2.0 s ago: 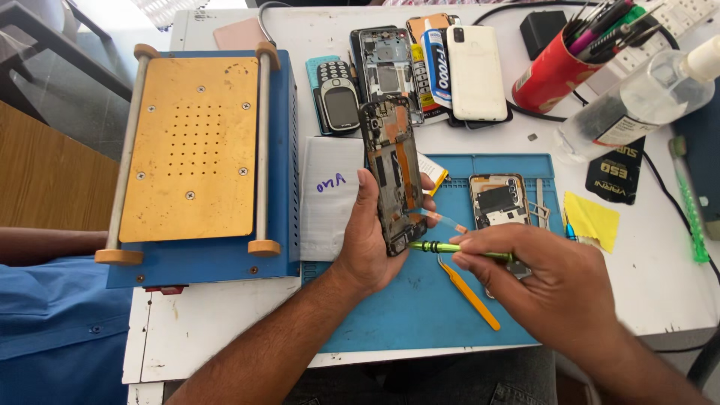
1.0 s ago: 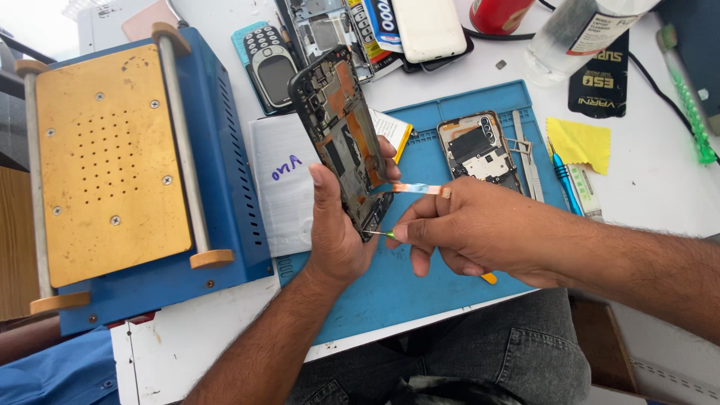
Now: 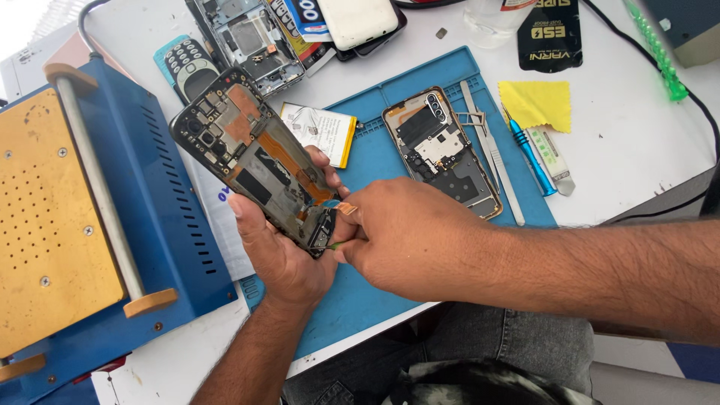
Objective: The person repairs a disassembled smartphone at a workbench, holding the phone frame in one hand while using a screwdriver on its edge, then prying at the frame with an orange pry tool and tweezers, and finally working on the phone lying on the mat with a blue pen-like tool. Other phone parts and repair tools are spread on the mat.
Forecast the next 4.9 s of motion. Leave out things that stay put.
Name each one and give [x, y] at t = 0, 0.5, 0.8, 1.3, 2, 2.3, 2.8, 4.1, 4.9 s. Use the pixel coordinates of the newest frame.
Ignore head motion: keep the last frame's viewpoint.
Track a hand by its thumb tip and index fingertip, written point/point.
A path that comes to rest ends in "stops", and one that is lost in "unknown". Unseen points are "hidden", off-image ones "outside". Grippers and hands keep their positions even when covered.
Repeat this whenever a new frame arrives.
black smartphone frame with exposed circuitry: [257, 163] [273, 154] [270, 160] [274, 158] [289, 160] [290, 160] [280, 166] [278, 172] [286, 170]
left hand: [231, 203]/[299, 155] [251, 199]/[315, 152] [248, 200]/[315, 160] [253, 195]/[314, 155] [263, 192]/[329, 156] [262, 194]/[328, 156] [246, 197]/[323, 160] [261, 228]/[313, 165] [264, 217]/[317, 160]
right hand: [344, 256]/[348, 254] [354, 252]/[388, 272] [348, 251]/[363, 266] [359, 256]/[373, 267] [393, 267]/[399, 256] [397, 264]/[406, 252] [385, 271]/[401, 264] [360, 268]/[358, 271] [394, 284]/[406, 263]

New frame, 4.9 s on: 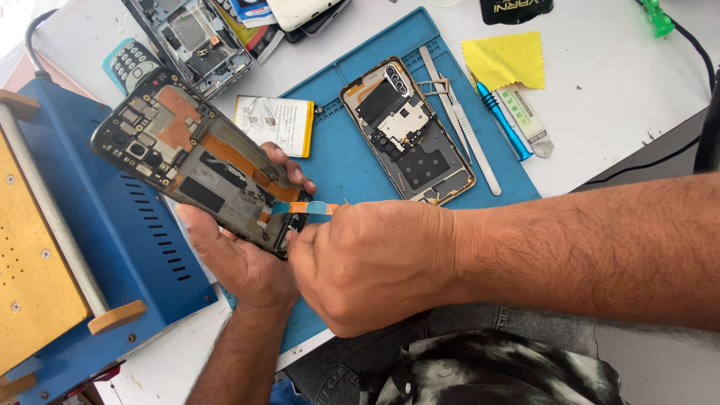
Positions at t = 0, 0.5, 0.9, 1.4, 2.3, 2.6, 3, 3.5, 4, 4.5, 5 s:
black smartphone frame with exposed circuitry: [202, 164] [181, 166] [172, 166] [159, 177] [159, 176] [170, 176] [153, 178] [156, 174] [155, 170] [147, 168] [130, 146]
green precision screwdriver: hidden [303, 256] [281, 249] [280, 253] [280, 262] [272, 259] [269, 261] [265, 263] [274, 254] [253, 251] [228, 230]
left hand: [175, 216]/[245, 149] [154, 229]/[220, 145] [160, 233]/[217, 152] [144, 245]/[210, 166] [133, 233]/[226, 167] [147, 236]/[231, 172] [127, 224]/[222, 174] [122, 212]/[217, 164] [136, 223]/[228, 166] [123, 222]/[219, 166] [84, 182]/[189, 136]
right hand: [332, 267]/[341, 244] [314, 278]/[290, 260] [287, 253]/[302, 262] [276, 263]/[286, 261] [292, 269]/[264, 251] [280, 254]/[305, 281] [275, 270]/[273, 247] [272, 286]/[251, 258] [274, 262]/[281, 266] [261, 252]/[279, 262] [234, 231]/[248, 237]

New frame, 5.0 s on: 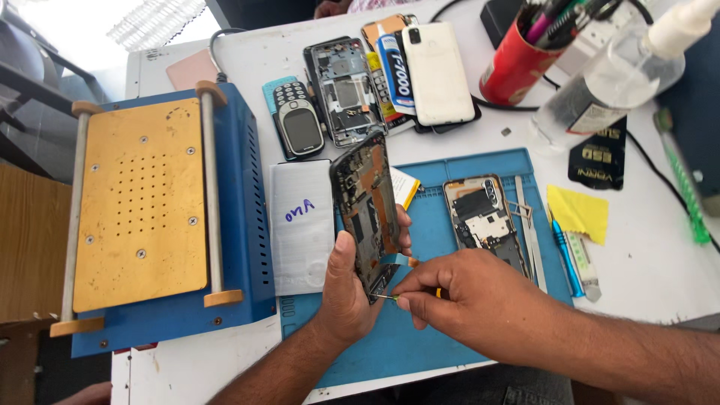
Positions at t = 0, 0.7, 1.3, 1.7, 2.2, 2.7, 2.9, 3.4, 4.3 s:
black smartphone frame with exposed circuitry: [367, 214] [365, 209] [362, 203] [363, 202] [358, 202] [354, 202] [354, 201] [343, 204] [362, 204]
green precision screwdriver: [393, 297] [396, 290] [407, 290] [400, 284] [397, 287] [400, 287] [399, 286] [407, 288] [429, 284]
left hand: [339, 232]/[398, 218] [335, 223]/[396, 211] [331, 212]/[389, 200] [334, 212]/[391, 202] [335, 222]/[391, 206] [332, 229]/[384, 203] [335, 229]/[385, 203] [324, 229]/[376, 203] [345, 225]/[393, 201]
right hand: [407, 304]/[402, 308] [404, 303]/[404, 301] [409, 301]/[403, 293] [399, 293]/[392, 290] [402, 281]/[420, 316] [398, 299]/[408, 290] [398, 295]/[415, 294] [393, 301]/[412, 292] [416, 295]/[411, 275]

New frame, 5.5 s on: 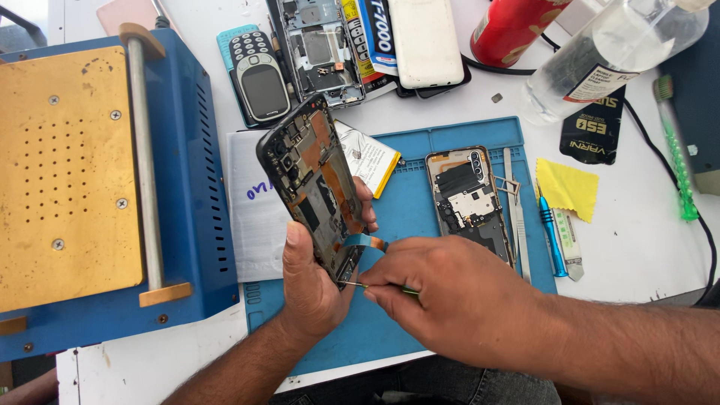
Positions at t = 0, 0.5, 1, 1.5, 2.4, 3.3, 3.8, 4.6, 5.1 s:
black smartphone frame with exposed circuitry: [313, 189] [320, 189] [314, 183] [320, 184] [329, 191] [327, 192] [330, 193] [336, 189] [327, 190]
green precision screwdriver: [402, 289] [408, 291] [404, 290] [399, 287] [376, 288] [375, 289] [362, 287] [393, 292] [376, 288]
left hand: [290, 228]/[355, 188] [297, 223]/[360, 190] [294, 220]/[358, 181] [294, 216]/[361, 181] [305, 222]/[368, 191] [304, 226]/[362, 189] [309, 222]/[367, 191] [314, 221]/[375, 188] [313, 228]/[363, 187]
right hand: [370, 302]/[366, 289] [396, 312]/[386, 285] [403, 311]/[373, 288] [393, 299]/[378, 286] [387, 282]/[386, 302] [376, 299]/[374, 297] [415, 327]/[384, 287] [404, 309]/[371, 283] [383, 296]/[380, 296]

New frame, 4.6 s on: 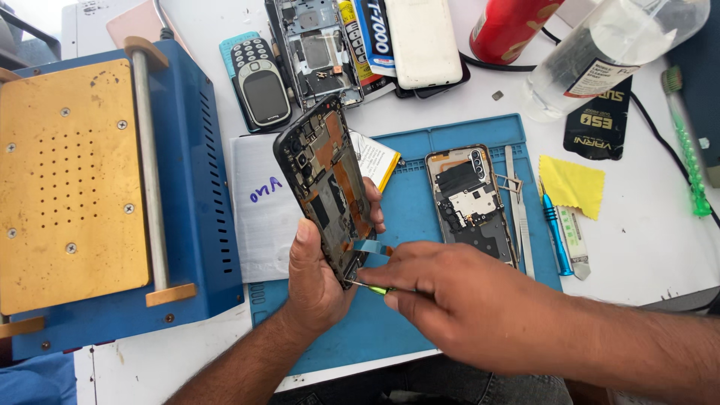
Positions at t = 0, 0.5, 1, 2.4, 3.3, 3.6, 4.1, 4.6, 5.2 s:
black smartphone frame with exposed circuitry: [324, 190] [316, 191] [313, 192] [315, 187] [319, 189] [311, 191] [301, 194] [305, 192] [314, 189]
green precision screwdriver: [382, 290] [367, 286] [353, 284] [384, 290] [396, 293] [383, 291] [355, 286] [363, 285] [367, 286]
left hand: [300, 222]/[365, 188] [299, 228]/[354, 188] [293, 227]/[353, 191] [283, 212]/[357, 179] [300, 237]/[360, 186] [293, 236]/[354, 188] [285, 241]/[341, 191] [286, 237]/[341, 189] [292, 235]/[353, 186]
right hand: [393, 307]/[361, 281] [373, 294]/[372, 295] [380, 309]/[374, 290] [397, 307]/[370, 287] [385, 312]/[393, 299] [378, 307]/[389, 299] [379, 309]/[392, 303] [391, 321]/[406, 312] [402, 322]/[399, 307]

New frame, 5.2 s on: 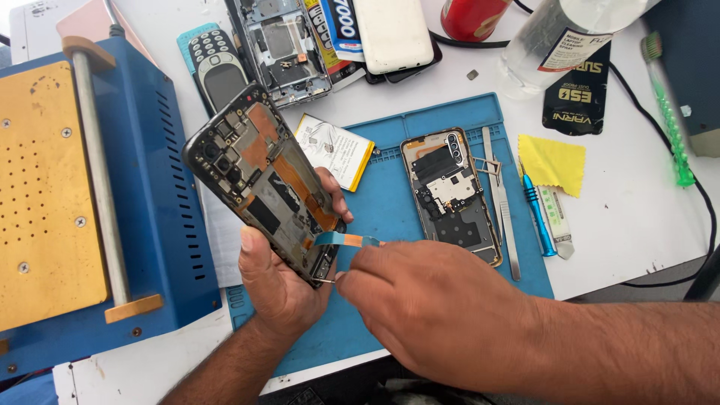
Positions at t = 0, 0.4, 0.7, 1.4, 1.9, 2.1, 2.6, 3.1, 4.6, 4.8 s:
black smartphone frame with exposed circuitry: [268, 185] [263, 183] [265, 182] [262, 183] [251, 186] [251, 187] [251, 187] [253, 186] [238, 188] [240, 189]
green precision screwdriver: [331, 282] [350, 281] [344, 279] [346, 281] [332, 283] [361, 285] [317, 280] [315, 278] [357, 283] [355, 286]
left hand: [242, 235]/[314, 177] [243, 238]/[308, 176] [244, 237]/[306, 173] [244, 235]/[308, 176] [233, 245]/[300, 178] [232, 247]/[300, 184] [233, 241]/[301, 183] [234, 232]/[303, 186] [223, 248]/[288, 182] [227, 249]/[280, 175]
right hand: [369, 316]/[365, 301] [352, 301]/[356, 284] [345, 293]/[350, 291] [357, 289]/[343, 287] [344, 291]/[343, 290] [338, 299]/[336, 291] [356, 308]/[338, 279] [347, 313]/[342, 281] [335, 295]/[333, 288] [338, 300]/[329, 285]

